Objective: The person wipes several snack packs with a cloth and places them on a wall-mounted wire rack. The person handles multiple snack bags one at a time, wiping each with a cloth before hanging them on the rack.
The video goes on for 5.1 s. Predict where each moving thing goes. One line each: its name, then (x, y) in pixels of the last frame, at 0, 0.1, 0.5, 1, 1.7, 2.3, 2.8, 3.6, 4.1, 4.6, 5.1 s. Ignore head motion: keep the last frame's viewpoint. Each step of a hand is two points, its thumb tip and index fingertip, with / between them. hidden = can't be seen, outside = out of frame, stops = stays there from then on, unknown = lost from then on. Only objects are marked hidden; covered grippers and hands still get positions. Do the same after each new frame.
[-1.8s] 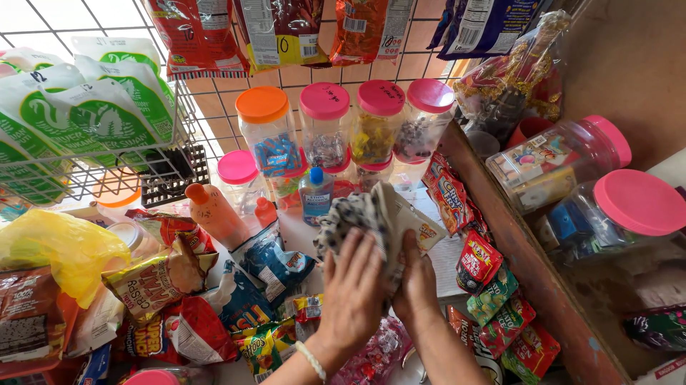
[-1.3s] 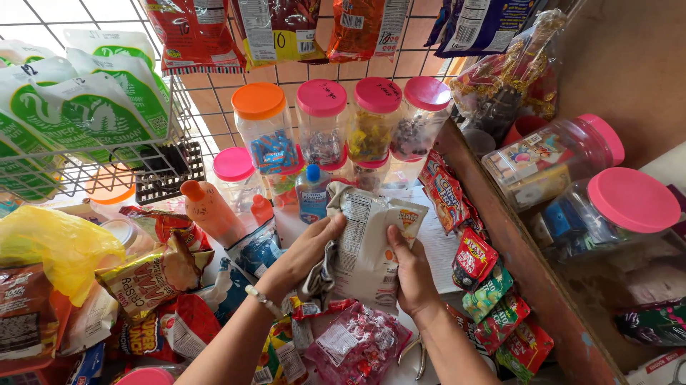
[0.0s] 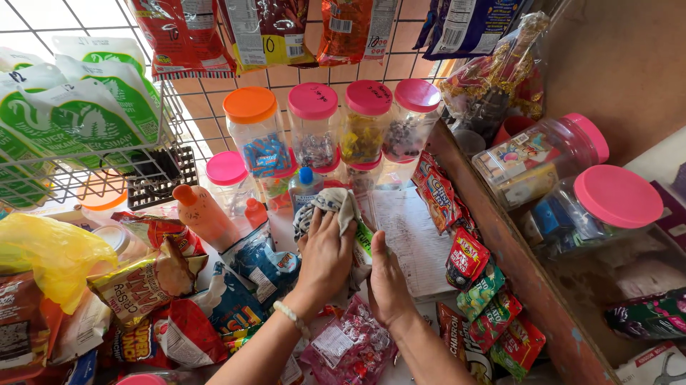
white Clover Chips snack bag: (362, 255) (368, 246) (365, 258) (357, 262) (382, 244) (369, 237) (361, 253) (368, 253) (365, 251) (356, 260) (387, 238)
grey patterned cloth: (330, 214) (336, 220) (335, 213) (320, 246) (331, 217) (322, 214) (334, 253) (334, 246) (338, 246) (315, 270) (333, 251)
left hand: (355, 228)/(352, 210) (365, 251)/(364, 226) (363, 230)/(360, 219) (331, 202)/(331, 209) (354, 256)/(356, 232) (350, 226)/(347, 218) (359, 237)/(352, 236) (378, 269)/(374, 261) (382, 274)/(378, 263) (327, 215)/(323, 232) (356, 254)/(347, 243)
right hand: (382, 231)/(350, 224) (390, 228)/(355, 216) (385, 231)/(354, 226) (365, 255)/(352, 249) (397, 235)/(374, 229) (378, 238)/(366, 228) (386, 228)/(384, 212) (391, 228)/(362, 216) (392, 235)/(360, 218) (374, 261)/(360, 242) (407, 229)/(390, 223)

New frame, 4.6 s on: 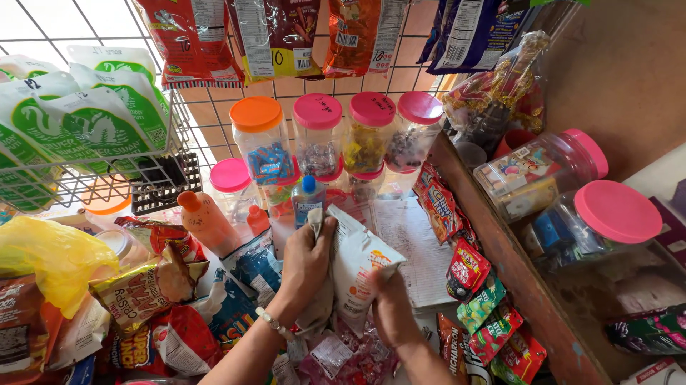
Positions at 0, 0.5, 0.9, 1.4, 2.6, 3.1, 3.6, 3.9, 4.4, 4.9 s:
white Clover Chips snack bag: (358, 269) (389, 248) (390, 230) (402, 226) (400, 226) (377, 244) (368, 256) (362, 243) (360, 248) (357, 270)
grey patterned cloth: (317, 278) (335, 260) (342, 237) (332, 257) (350, 258) (306, 235) (319, 282) (324, 252) (326, 233) (320, 235)
left hand: (330, 223)/(326, 241) (359, 264)/(349, 252) (381, 265)/(367, 233) (357, 264)/(346, 256) (403, 299)/(394, 265) (338, 242)/(334, 231) (339, 236)/(349, 239) (359, 262)/(356, 250) (367, 262)/(338, 219) (348, 242)/(345, 235)
right hand: (376, 270)/(362, 251) (409, 240)/(392, 233) (392, 234)/(367, 230) (424, 219)/(409, 209) (421, 225)/(389, 223) (391, 245)/(376, 238) (391, 251)/(369, 240) (385, 236)/(396, 218) (391, 252)/(363, 221) (376, 247)/(351, 245)

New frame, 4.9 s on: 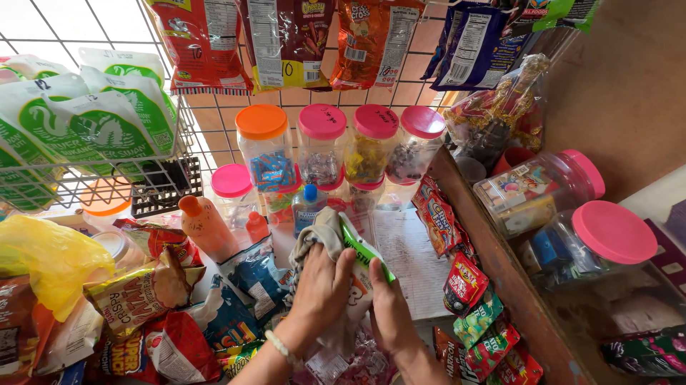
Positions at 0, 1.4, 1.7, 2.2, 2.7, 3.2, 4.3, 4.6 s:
white Clover Chips snack bag: (358, 280) (364, 273) (374, 262) (397, 243) (385, 254) (383, 250) (355, 242) (352, 281)
grey patterned cloth: (323, 244) (336, 308) (330, 303) (352, 268) (326, 249) (334, 251) (333, 260) (317, 257)
left hand: (350, 253)/(347, 245) (328, 251)/(331, 272) (330, 255)/(335, 266) (411, 333)/(394, 277) (344, 260)/(340, 230) (381, 285)/(358, 240) (369, 304)/(364, 263) (352, 264)/(336, 238)
right hand: (378, 259)/(352, 255) (404, 241)/(371, 229) (409, 237)/(387, 219) (403, 233)/(370, 232) (410, 235)/(388, 223) (386, 243)/(373, 233) (376, 239)/(343, 246) (377, 255)/(341, 254)

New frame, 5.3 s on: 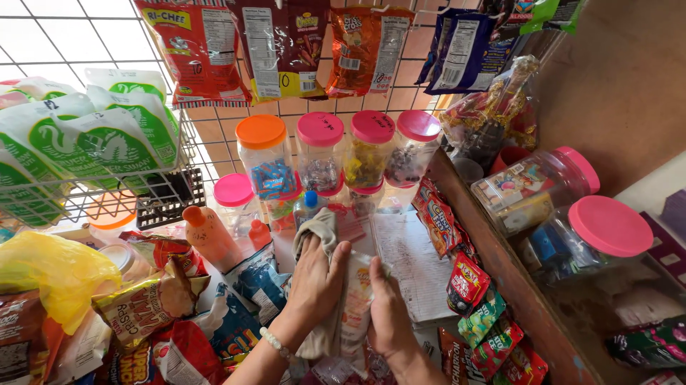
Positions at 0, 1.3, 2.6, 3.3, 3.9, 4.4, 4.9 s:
white Clover Chips snack bag: (356, 302) (381, 267) (403, 236) (367, 279) (369, 279) (364, 249) (369, 263)
grey patterned cloth: (318, 262) (313, 262) (341, 278) (325, 262) (323, 267) (342, 275) (334, 267)
left hand: (345, 245)/(335, 231) (345, 266)/(324, 236) (387, 299)/(367, 265) (354, 253)/(348, 253) (357, 267)/(356, 262) (370, 316)/(376, 276) (390, 316)/(371, 261)
right hand: (381, 262)/(350, 266) (418, 240)/(401, 232) (446, 229)/(435, 218) (392, 249)/(373, 241) (383, 246)/(401, 231) (388, 247)/(374, 222) (371, 247)/(338, 243)

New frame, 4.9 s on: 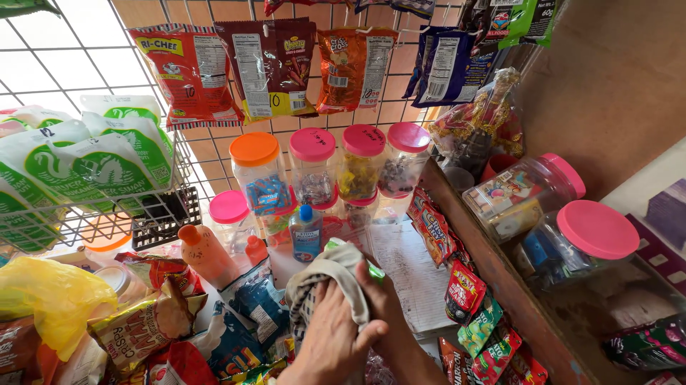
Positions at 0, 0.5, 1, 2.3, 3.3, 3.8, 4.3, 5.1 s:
white Clover Chips snack bag: (362, 274) (357, 275) (347, 314) hidden (348, 319) (339, 268) (341, 284) (347, 265)
grey patterned cloth: (327, 280) (324, 279) (311, 290) (331, 279) (300, 295) (306, 278) (306, 258) (325, 217)
left hand: (384, 326)/(364, 273) (367, 307)/(353, 266) (329, 260)/(334, 266) (385, 325)/(373, 282) (310, 278)/(340, 278) (332, 276)/(327, 281) (335, 256)/(327, 241) (355, 232)/(351, 213)
right hand: (363, 258)/(332, 256) (376, 263)/(347, 245) (378, 267)/(343, 257) (391, 262)/(357, 248) (392, 256)/(349, 250) (346, 272)/(357, 237) (347, 261)/(332, 257) (365, 202)/(332, 200)

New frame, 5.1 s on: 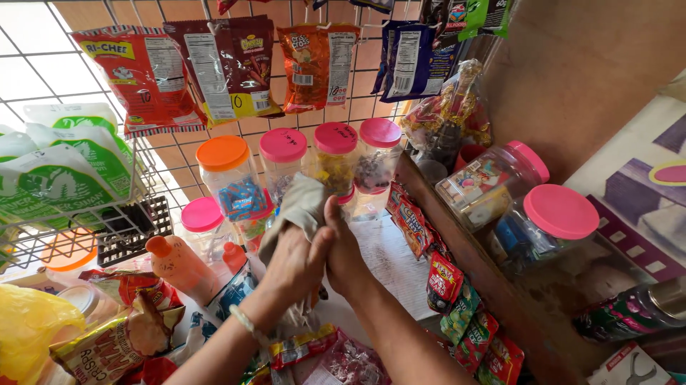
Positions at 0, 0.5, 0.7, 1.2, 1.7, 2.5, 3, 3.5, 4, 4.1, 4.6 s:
white Clover Chips snack bag: (324, 265) (327, 253) (328, 249) (340, 236) (370, 220) (342, 248) (343, 236) (346, 220) (332, 209) (343, 224) hidden
grey patterned cloth: (298, 219) (304, 222) (300, 222) (307, 291) (319, 254) (303, 269) (310, 241) (321, 235) (316, 240) (315, 235) (319, 239)
left hand: (328, 232)/(325, 213) (348, 248)/(338, 232) (329, 219)/(320, 211) (321, 213)/(314, 232) (375, 292)/(360, 260) (334, 261)/(325, 249) (344, 259)/(328, 223) (345, 260)/(344, 233) (357, 268)/(352, 238) (345, 256)/(340, 230) (359, 275)/(351, 250)
right hand: (339, 201)/(306, 201) (356, 194)/(323, 186) (346, 204)/(314, 204) (368, 198)/(346, 190) (387, 203)/(370, 200) (369, 213)/(387, 218) (353, 215)/(341, 206) (354, 214)/(321, 224) (364, 216)/(318, 221) (358, 224)/(318, 224) (367, 222)/(335, 207)

